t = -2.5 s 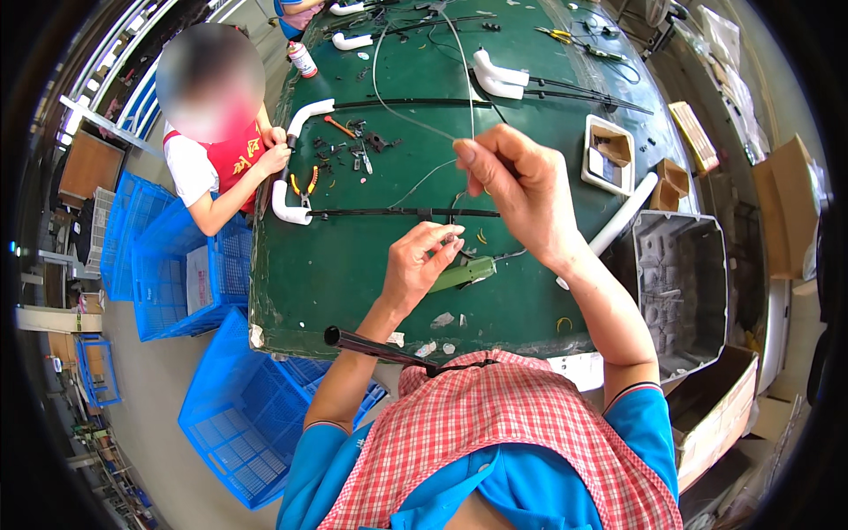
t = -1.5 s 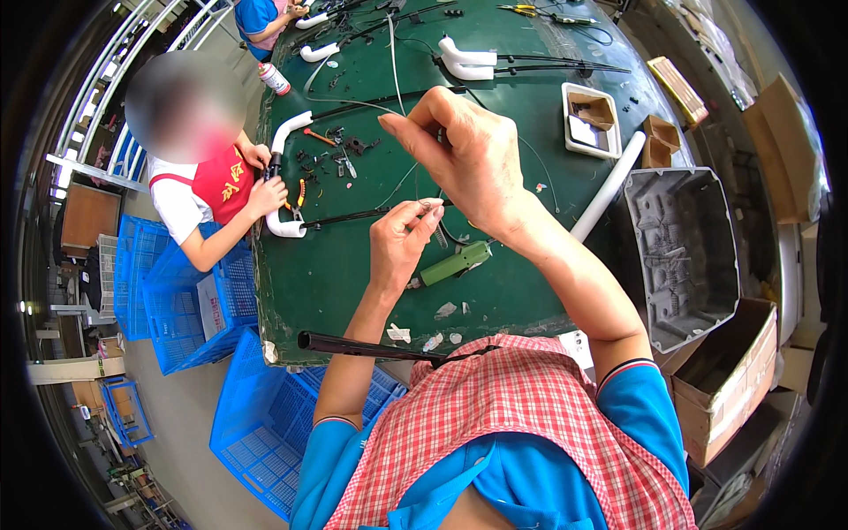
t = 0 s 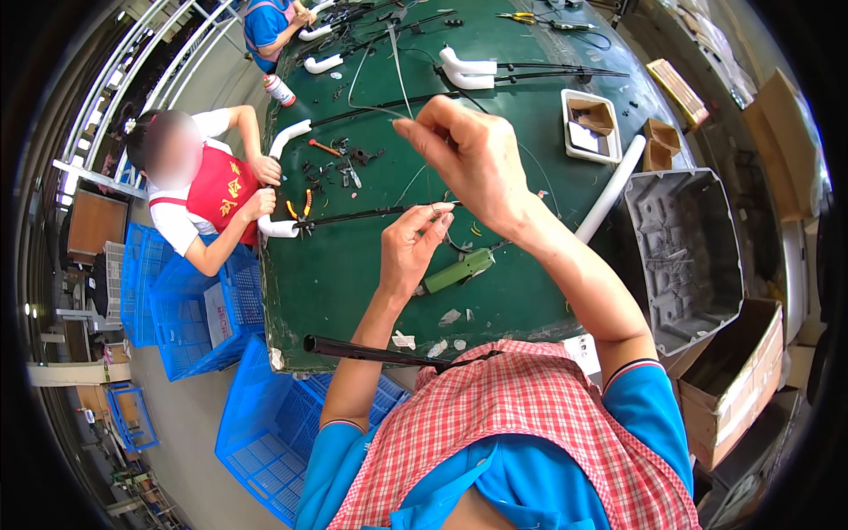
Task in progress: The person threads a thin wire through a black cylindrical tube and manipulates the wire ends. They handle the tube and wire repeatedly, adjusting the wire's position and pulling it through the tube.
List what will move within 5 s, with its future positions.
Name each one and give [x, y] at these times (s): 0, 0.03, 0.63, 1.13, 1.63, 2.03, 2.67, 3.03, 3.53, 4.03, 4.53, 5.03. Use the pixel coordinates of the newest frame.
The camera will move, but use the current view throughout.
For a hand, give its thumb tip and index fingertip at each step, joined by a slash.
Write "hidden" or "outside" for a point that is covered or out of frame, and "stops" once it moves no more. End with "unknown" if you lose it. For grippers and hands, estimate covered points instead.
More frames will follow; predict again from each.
thin metal wire: [364, 56] [367, 46] [346, 53] [333, 36] [422, 62] [375, 90] [421, 101] [385, 107] [323, 129] [391, 135] [457, 284] [481, 285]
metal coil spring: [447, 235] [447, 235] [445, 232] [446, 237] [443, 234] [444, 235] [448, 233] [448, 234] [443, 235] [441, 261] hidden hidden
left hand: [447, 221]/[447, 207] [446, 221]/[447, 207] [440, 213]/[442, 201] [439, 215]/[440, 204] [437, 214]/[440, 203] [436, 211]/[438, 205] [443, 211]/[444, 203] [443, 212]/[443, 204] [420, 194]/[423, 176] [429, 214]/[438, 212] [461, 247]/[464, 233] [468, 255]/[469, 231]
right hand: [405, 132]/[434, 135] [405, 130]/[434, 134] [399, 145]/[422, 144] [411, 165]/[418, 157] [407, 159]/[426, 153] [418, 184]/[435, 180] [431, 176]/[450, 176] [432, 182]/[449, 180] [468, 215]/[463, 215] [566, 180]/[570, 162] [476, 246]/[471, 222] [486, 241]/[485, 233]

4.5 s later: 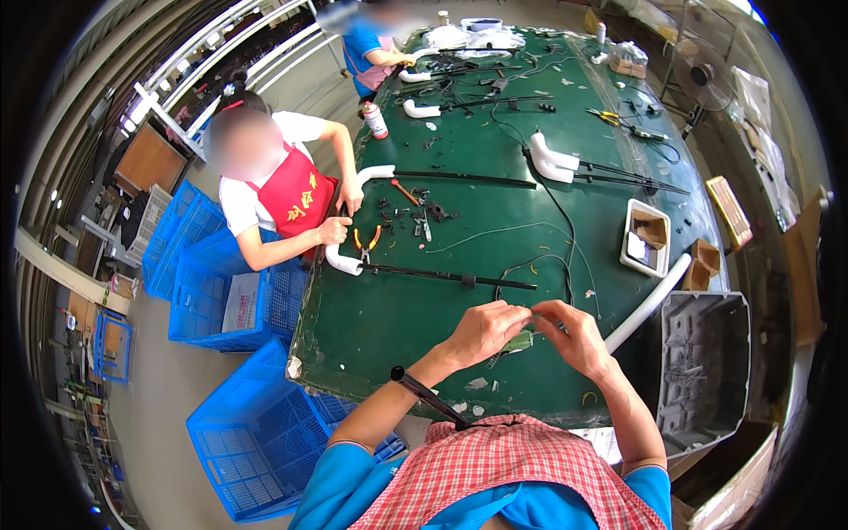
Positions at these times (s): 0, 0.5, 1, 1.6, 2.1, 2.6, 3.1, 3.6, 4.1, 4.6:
thin metal wire: [510, 355] [531, 361] [540, 363] [553, 364] [553, 354] [620, 356] [606, 357] [592, 311] [589, 307] [589, 276]
metal coil spring: hidden hidden hidden hidden [535, 294] [546, 293] [545, 280] [547, 289] [543, 294] [568, 254]
left hand: [522, 325]/[528, 313] [525, 333]/[533, 313] [537, 333]/[541, 299] [544, 316]/[539, 271] [526, 310]/[542, 311] [534, 308]/[553, 313] [533, 300]/[554, 305] [538, 304]/[558, 310] [539, 312]/[551, 291] [475, 358]/[479, 361]
right hand: [537, 328]/[538, 306] [547, 325]/[548, 318] [552, 325]/[554, 320] [546, 307]/[550, 298] [554, 284]/[564, 278] [559, 274]/[569, 270] [565, 261]/[552, 248] [558, 271]/[540, 245] [555, 282]/[559, 276] [600, 220]/[601, 211]

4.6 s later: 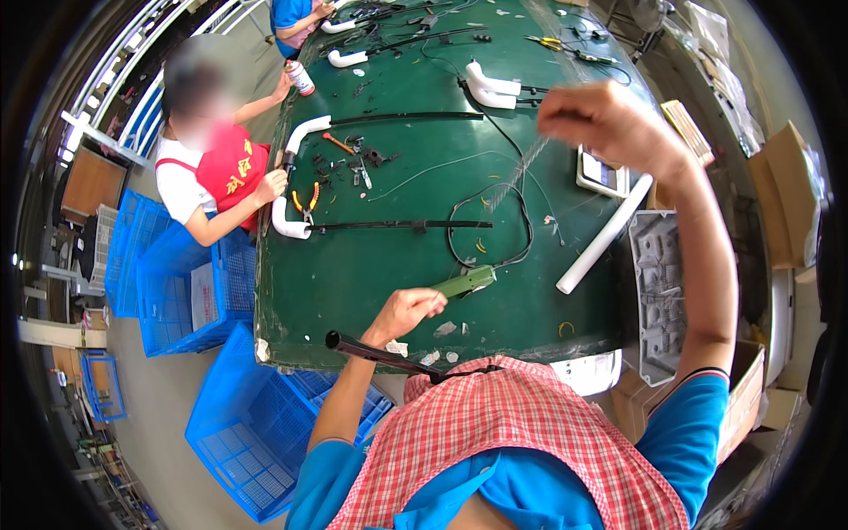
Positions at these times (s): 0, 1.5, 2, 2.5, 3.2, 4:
black cylindrical tube: [386, 358] [386, 358] [386, 358] [381, 367] [390, 378] [366, 396]
thin metal wire: [546, 199] [283, 138] [286, 149] [270, 306] [300, 285] hidden
metal coil spring: [517, 174] hidden [603, 25] [499, 104] [244, 380] [299, 353]
left hand: [436, 303]/[441, 305] [217, 299]/[258, 310] [322, 318]/[342, 320] [358, 348]/[365, 316] [387, 371]/[397, 331] [321, 373]/[324, 301]

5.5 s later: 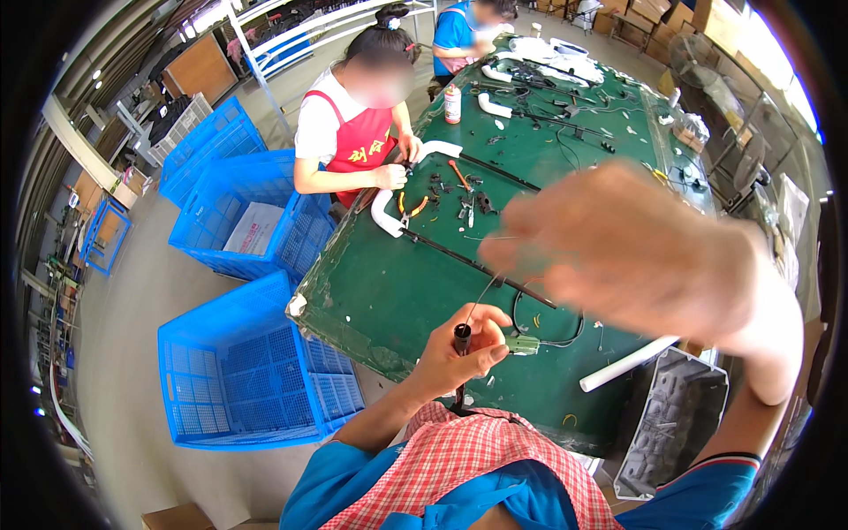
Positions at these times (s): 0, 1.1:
black cylindrical tube: [460, 378] [311, 334]
left hand: [497, 352]/[496, 322] [259, 222]/[281, 226]
right hand: [546, 267]/[493, 244] [406, 429]/[398, 401]

